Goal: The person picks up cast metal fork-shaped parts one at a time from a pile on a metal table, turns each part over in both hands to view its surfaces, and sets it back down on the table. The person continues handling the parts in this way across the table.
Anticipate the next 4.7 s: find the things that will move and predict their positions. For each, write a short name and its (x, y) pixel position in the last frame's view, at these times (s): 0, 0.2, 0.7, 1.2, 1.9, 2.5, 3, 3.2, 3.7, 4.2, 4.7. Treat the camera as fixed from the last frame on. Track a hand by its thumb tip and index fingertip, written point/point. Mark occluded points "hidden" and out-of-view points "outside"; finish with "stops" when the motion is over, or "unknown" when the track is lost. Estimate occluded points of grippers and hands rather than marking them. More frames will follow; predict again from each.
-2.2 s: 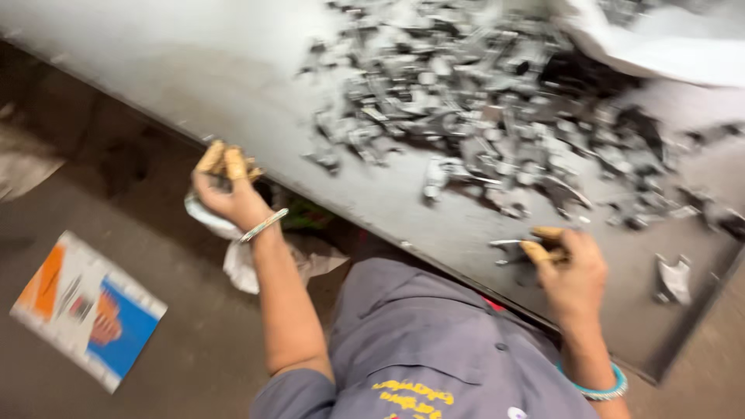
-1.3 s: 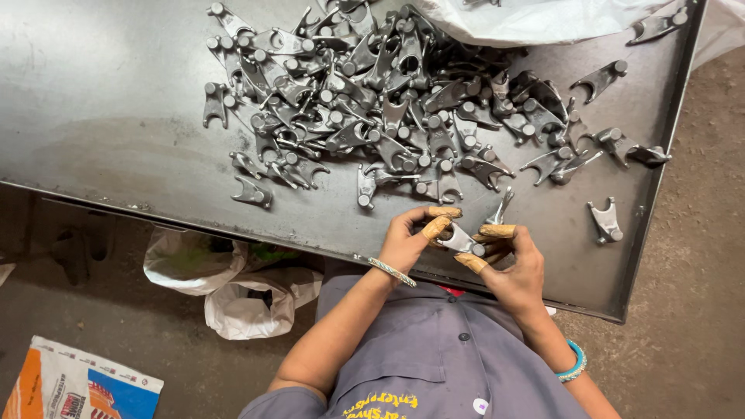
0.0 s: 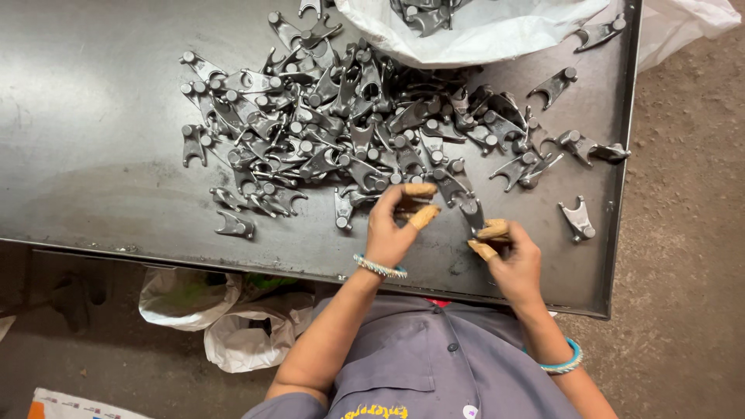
cast metal fork part: (473, 215) (472, 232) (453, 243) (167, 240) hidden hidden hidden hidden hidden hidden hidden
cast metal fork part: (452, 186) (452, 186) (452, 186) (453, 169) (470, 213) (458, 235) (453, 229) (447, 230) hidden hidden hidden
cast metal fork part: (425, 192) (425, 192) (425, 192) (425, 192) (425, 192) (425, 192) (425, 192) (425, 192) (425, 192) (425, 192) (453, 232)
cast metal fork part: (343, 208) (343, 208) (343, 208) (343, 208) (343, 208) (343, 208) (343, 208) (343, 208) (343, 208) (357, 214) (384, 227)
left hand: (434, 211)/(429, 189) (440, 228)/(437, 204) (443, 244)/(441, 234) (152, 254)/(138, 256) (143, 233)/(128, 234) (435, 243)/(437, 225) (426, 230)/(430, 229) (424, 232)/(423, 225) (361, 217)/(336, 189) (378, 229)/(353, 193) (397, 242)/(373, 212)
right hand: (475, 243)/(484, 228) (488, 253)/(499, 227) (473, 240)/(458, 233) (444, 197)/(447, 164) (472, 226)/(481, 202) (475, 234)/(472, 206) (473, 233)/(465, 227) (455, 240)/(453, 226) (425, 191)/(421, 171) (449, 242)/(454, 205) (455, 240)/(462, 216)

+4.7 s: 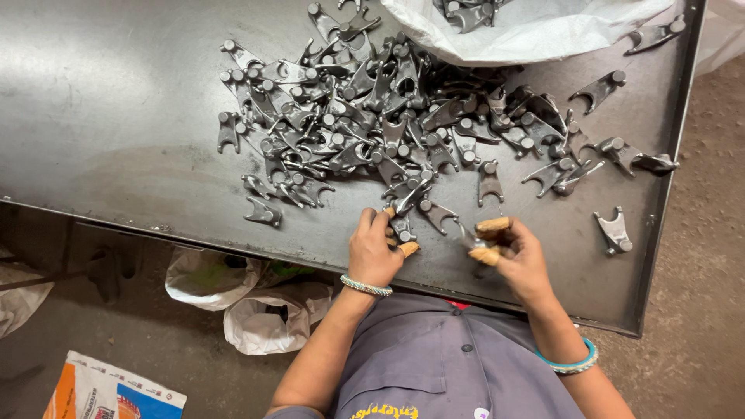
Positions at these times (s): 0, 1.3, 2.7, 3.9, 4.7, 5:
cast metal fork part: (471, 239) (458, 221) hidden hidden hidden hidden
cast metal fork part: (402, 228) (406, 225) (448, 230) hidden hidden hidden
cast metal fork part: (438, 215) hidden (470, 214) (476, 238) (471, 241) (468, 243)
left hand: (414, 245)/(392, 213) (408, 244)/(389, 197) (442, 254)/(431, 221) (450, 231)/(450, 218) (449, 225)/(447, 224) (443, 224)/(443, 225)
right hand: (474, 248)/(482, 223) (454, 237)/(464, 214) (468, 233)/(482, 221) (497, 235)/(487, 222) (502, 221)/(475, 231) (497, 224)/(471, 236)

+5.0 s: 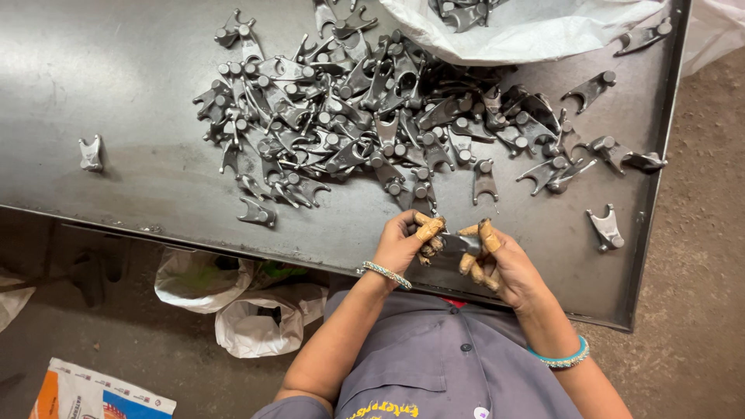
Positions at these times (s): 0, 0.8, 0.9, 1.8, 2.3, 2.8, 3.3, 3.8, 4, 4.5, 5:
cast metal fork part: hidden hidden hidden (437, 230) (477, 227) (472, 234) (475, 234) (472, 234) (456, 251) (167, 250) hidden
cast metal fork part: (460, 243) (464, 226) (463, 225) hidden hidden hidden hidden hidden hidden hidden hidden
cast metal fork part: (424, 196) (424, 196) (424, 196) (424, 196) (445, 211) (451, 207) (451, 207) (451, 207) (451, 207) (451, 207) (436, 219)
left hand: (435, 225)/(435, 226) (430, 221)/(437, 212) (430, 220)/(437, 212) (411, 223)/(407, 186) (433, 240)/(432, 212) (440, 232)/(435, 215) (444, 228)/(453, 223) (441, 226)/(447, 222) (435, 239)/(433, 232) (154, 257)/(148, 264) (137, 255)/(131, 258)
right hand: (488, 224)/(463, 236) (489, 195)/(471, 214) (487, 197)/(468, 212) (437, 245)/(455, 224) (498, 215)/(486, 224) (493, 236)/(485, 230) (498, 235)/(486, 227) (492, 233)/(476, 224) (472, 241)/(466, 234) (464, 211)/(474, 193) (457, 217)/(472, 200)

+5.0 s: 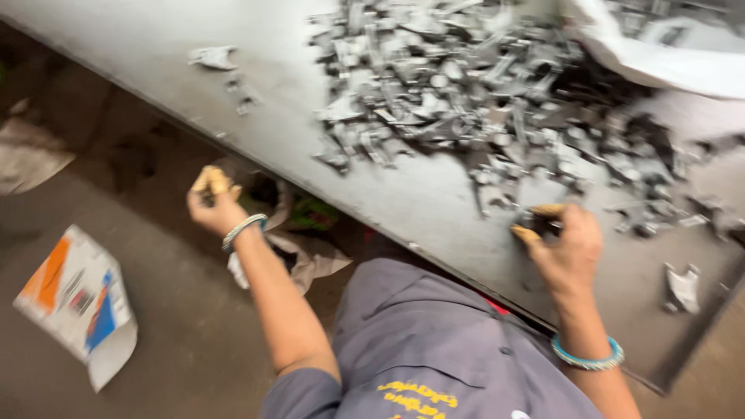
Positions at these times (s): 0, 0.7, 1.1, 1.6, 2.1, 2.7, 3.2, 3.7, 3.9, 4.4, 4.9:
cast metal fork part: (573, 200) (573, 200) (573, 200) (567, 205) (556, 249) (540, 246) (527, 242) hidden hidden hidden hidden
cast metal fork part: (539, 223) (566, 246) (612, 235) hidden hidden hidden hidden hidden hidden hidden hidden
cast metal fork part: (494, 193) (494, 193) (485, 197) (491, 209) (520, 238) hidden hidden (527, 231) (523, 241) (546, 260) (538, 248)
cast metal fork part: (536, 185) (536, 185) (536, 185) (536, 185) (536, 185) (536, 185) (536, 185) (536, 185) (534, 190) (552, 230) (539, 229)
left hand: (208, 158)/(202, 159) (473, 206)/(473, 167) (478, 229)/(488, 170) (481, 237)/(494, 188) (516, 257)/(524, 220) (516, 253)/(520, 238) (507, 241)/(508, 224) (490, 219)/(497, 178) (486, 216)/(496, 182) (515, 270)/(518, 229) (512, 253)/(515, 243)
right hand: (519, 229)/(542, 217) (563, 249)/(551, 230) (571, 225)/(573, 211) (541, 208)/(566, 193) (574, 259)/(591, 232) (560, 251)/(555, 239) (531, 262)/(533, 265) (507, 243)/(542, 214) (504, 247)/(526, 232) (572, 257)/(565, 229) (550, 252)/(547, 237)

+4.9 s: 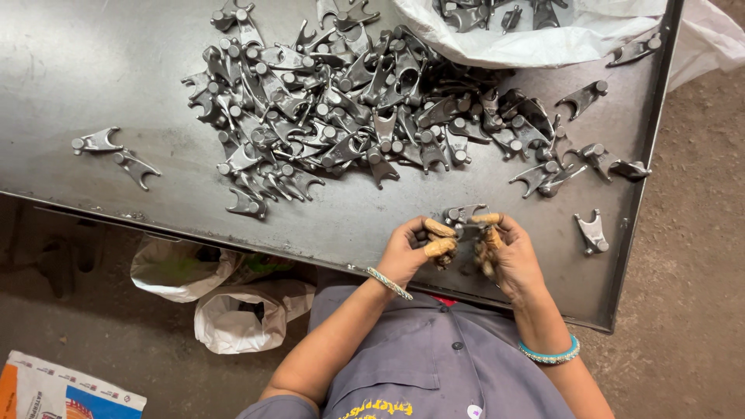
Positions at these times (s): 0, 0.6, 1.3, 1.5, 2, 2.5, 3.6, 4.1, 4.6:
cast metal fork part: (468, 232) (504, 225) hidden hidden hidden hidden hidden hidden hidden
cast metal fork part: (462, 214) (462, 214) (468, 228) (472, 230) (465, 226) (454, 232) hidden hidden hidden
cast metal fork part: (382, 166) (382, 166) (382, 166) (382, 166) (382, 166) (382, 166) (439, 227) (446, 235) (446, 235)
cast metal fork part: hidden hidden hidden hidden hidden hidden (459, 212) (464, 227) (477, 222)
left hand: (446, 244)/(447, 234) (418, 225)/(416, 215) (441, 243)/(440, 211) (446, 246)/(448, 219) (443, 240)/(443, 221) (433, 227)/(431, 213) (439, 246)/(431, 201) (419, 247)/(409, 219) (419, 244)/(411, 208)
right hand: (480, 233)/(475, 218) (487, 214)/(493, 222) (485, 234)/(495, 203) (489, 232)/(496, 201) (486, 230)/(480, 208) (468, 242)/(464, 239) (458, 213)/(465, 190) (457, 246)/(468, 215) (492, 237)/(497, 205)

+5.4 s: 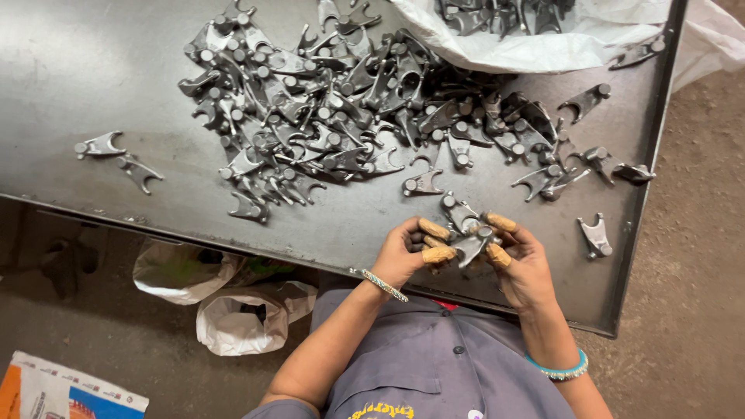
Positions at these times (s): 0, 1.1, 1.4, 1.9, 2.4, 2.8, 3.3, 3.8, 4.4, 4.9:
cast metal fork part: hidden (449, 239) (449, 242) (467, 235) (468, 248) (559, 86) hidden hidden hidden hidden
cast metal fork part: (471, 246) (207, 339) hidden hidden hidden hidden hidden hidden hidden hidden
cast metal fork part: (459, 213) (459, 213) (459, 213) (459, 213) (459, 213) (459, 213) (464, 215) (480, 232) (473, 244) (464, 240)
cast metal fork part: (421, 183) (421, 183) (421, 183) (421, 183) (421, 183) (419, 183) (424, 196) (444, 202) stops
left hand: (446, 252)/(443, 232) (212, 331)/(192, 339) (186, 354)/(179, 359) (170, 239)/(152, 246) (408, 223)/(400, 183) (416, 220)/(417, 179) (412, 225)/(416, 195) (458, 259)/(447, 220) (443, 253)/(444, 241) (448, 256)/(445, 239)
right hand: (492, 247)/(492, 221) (453, 245)/(455, 225) (445, 249)/(451, 229) (466, 249)/(481, 225) (470, 247)/(460, 226) (532, 164)/(561, 137) (449, 224)/(463, 203) (498, 222)/(497, 201) (493, 243)/(490, 215) (480, 246)/(477, 234)

